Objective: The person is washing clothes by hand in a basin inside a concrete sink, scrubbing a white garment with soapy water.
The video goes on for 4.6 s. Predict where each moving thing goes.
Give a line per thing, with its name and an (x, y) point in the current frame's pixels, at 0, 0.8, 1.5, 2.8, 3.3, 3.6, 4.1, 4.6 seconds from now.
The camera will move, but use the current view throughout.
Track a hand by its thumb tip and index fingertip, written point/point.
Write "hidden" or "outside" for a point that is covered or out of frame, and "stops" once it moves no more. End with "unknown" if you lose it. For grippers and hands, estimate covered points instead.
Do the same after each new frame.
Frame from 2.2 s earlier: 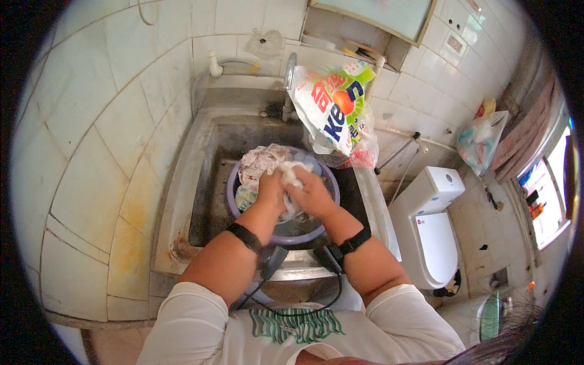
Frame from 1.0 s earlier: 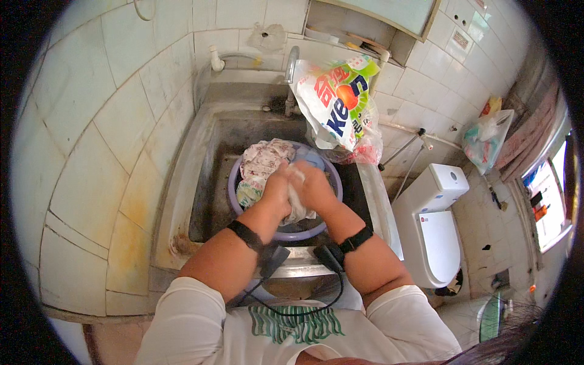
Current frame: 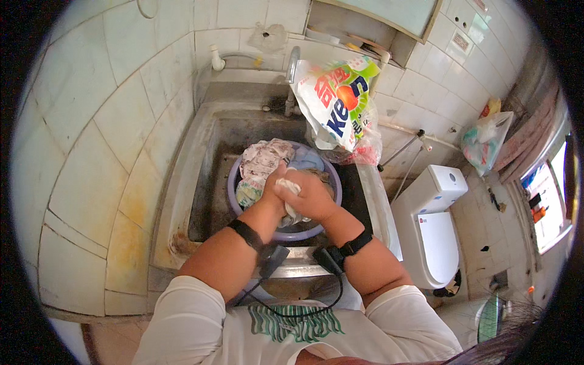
white garment with blue print: (290, 194) (295, 188) (297, 193) (315, 179) (297, 193) (298, 199) (300, 195) (294, 184)
left hand: (285, 162)/(301, 168) (276, 150)/(291, 154) (306, 180)/(305, 174) (310, 173)/(317, 204) (288, 160)/(290, 180) (294, 167)/(295, 183) (297, 170)/(299, 190) (282, 157)/(305, 165)
right hand: (284, 176)/(287, 175) (292, 173)/(291, 167) (289, 179)/(293, 168) (326, 150)/(325, 148) (303, 175)/(306, 169) (307, 214)/(304, 202) (307, 208)/(302, 198) (299, 171)/(294, 163)

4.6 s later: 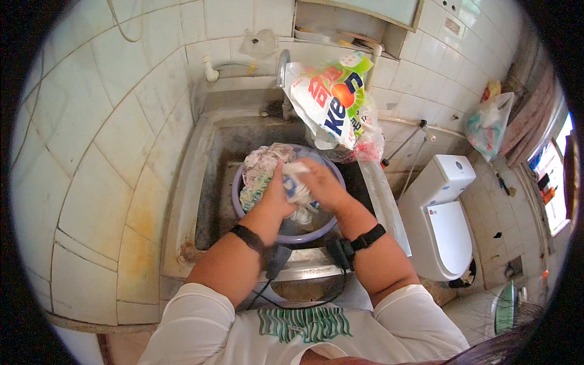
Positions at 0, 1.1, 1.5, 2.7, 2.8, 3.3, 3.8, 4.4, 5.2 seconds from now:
white garment with blue print: (297, 187) (293, 197) (306, 196) (307, 211) (307, 209) (307, 182) (292, 198) (290, 193) (305, 200)
left hand: (282, 161)/(306, 167) (289, 174)/(303, 177) (300, 174)/(308, 176) (311, 192)/(316, 196) (312, 189)/(317, 194) (294, 166)/(314, 174) (288, 173)/(298, 171) (286, 171)/(298, 171) (297, 172)/(309, 174)
right hand: (300, 174)/(294, 166) (288, 179)/(293, 179) (303, 168)/(311, 170) (320, 226)/(317, 221) (322, 225)/(318, 219) (316, 170)/(311, 160) (287, 179)/(289, 177) (283, 183)/(289, 171) (295, 170)/(301, 172)

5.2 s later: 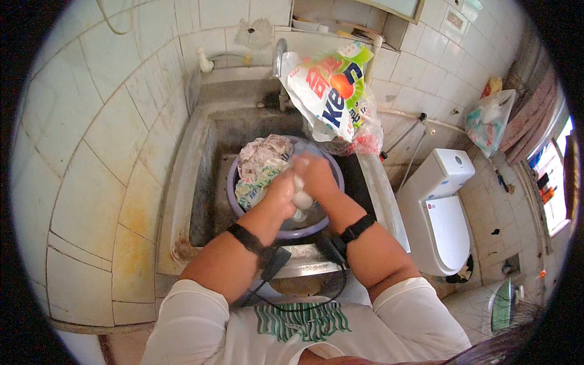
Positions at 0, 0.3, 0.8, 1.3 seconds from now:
right hand: (292, 163)/(297, 165) (298, 160)/(303, 165) (302, 170)/(300, 162) (298, 161)/(301, 165)

